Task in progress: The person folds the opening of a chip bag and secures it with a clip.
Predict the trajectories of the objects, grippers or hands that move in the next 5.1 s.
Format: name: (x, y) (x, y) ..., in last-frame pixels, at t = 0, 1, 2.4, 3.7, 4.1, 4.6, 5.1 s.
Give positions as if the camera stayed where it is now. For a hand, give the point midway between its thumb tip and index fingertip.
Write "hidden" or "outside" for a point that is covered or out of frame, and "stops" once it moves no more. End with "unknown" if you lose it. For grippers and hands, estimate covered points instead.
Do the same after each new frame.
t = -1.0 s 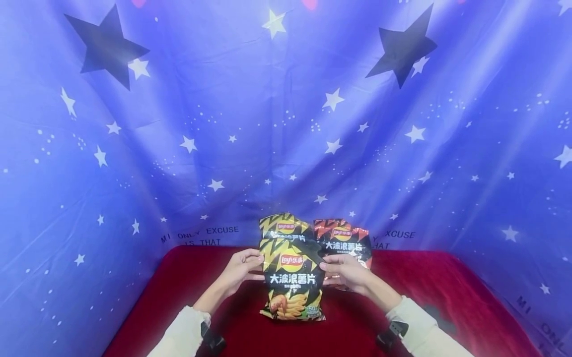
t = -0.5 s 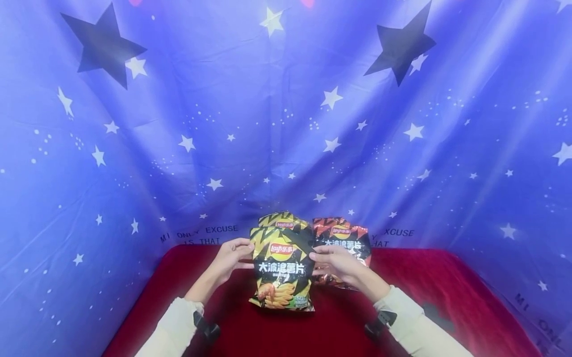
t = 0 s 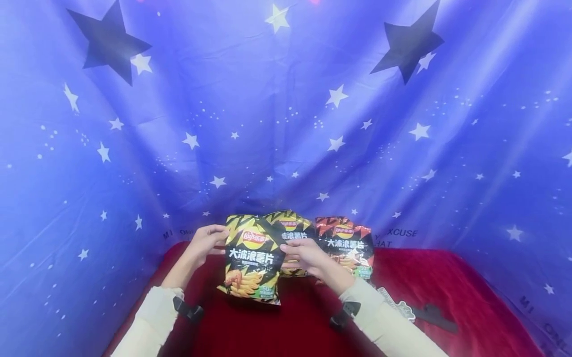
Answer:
yellow and black chip bag with dark clip: (253, 260) (219, 281) (212, 288) (214, 291) (214, 291) (216, 290) (220, 289)
left hand: (236, 234) (208, 252) (199, 265) (203, 268) (204, 268) (206, 266) (210, 255)
right hand: (288, 248) (255, 267) (249, 271) (253, 279) (253, 280) (255, 282) (254, 265)

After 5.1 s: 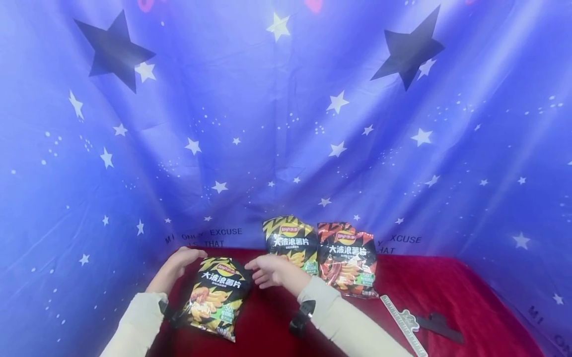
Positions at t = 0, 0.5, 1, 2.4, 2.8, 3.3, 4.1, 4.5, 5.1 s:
yellow and black chip bag: (292, 248) (292, 248) (292, 248) (291, 249) (291, 250) (291, 251) (290, 253) (291, 265) (293, 279)
left hand: (211, 260) (236, 226) (262, 225) (272, 235) (271, 237) (272, 240) (271, 241) (270, 250) (268, 262)
right hand: (255, 270) (296, 214) (322, 214) (322, 217) (321, 231) (325, 241) (323, 243) (324, 253) (328, 268)

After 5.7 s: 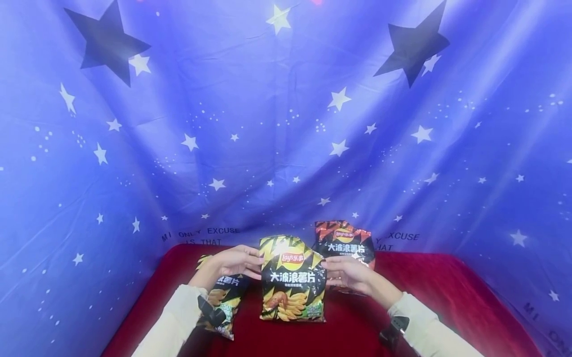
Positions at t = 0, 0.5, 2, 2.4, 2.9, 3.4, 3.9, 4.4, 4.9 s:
left hand: (267, 262) (272, 243) (305, 247) (308, 248) (307, 249) (304, 249) stops
right hand: (327, 266) (325, 262) (319, 257) (315, 257) (315, 257) (319, 260) (327, 267) stops

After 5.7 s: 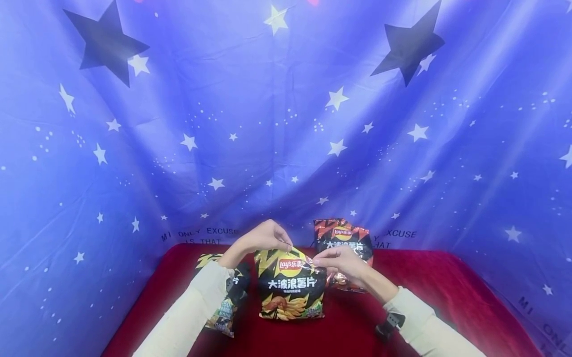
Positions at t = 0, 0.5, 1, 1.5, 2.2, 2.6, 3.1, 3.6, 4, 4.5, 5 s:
right hand: (321, 263) (320, 262) (305, 252) (307, 254) (321, 268) stops

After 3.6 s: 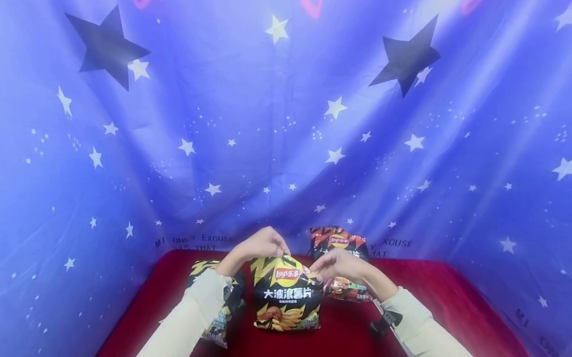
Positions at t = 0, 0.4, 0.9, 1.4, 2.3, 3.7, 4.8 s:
right hand: (323, 277) (323, 276) (323, 275) (322, 275) (328, 273) (406, 318) (404, 316)

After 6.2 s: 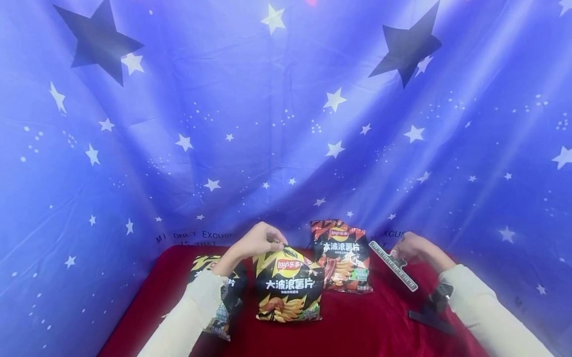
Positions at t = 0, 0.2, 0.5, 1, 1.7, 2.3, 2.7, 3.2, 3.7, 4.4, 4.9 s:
long white bag clip: hidden (392, 259) (384, 250) (371, 239) (354, 240) (339, 247) (326, 251) (314, 254) (309, 257) stops

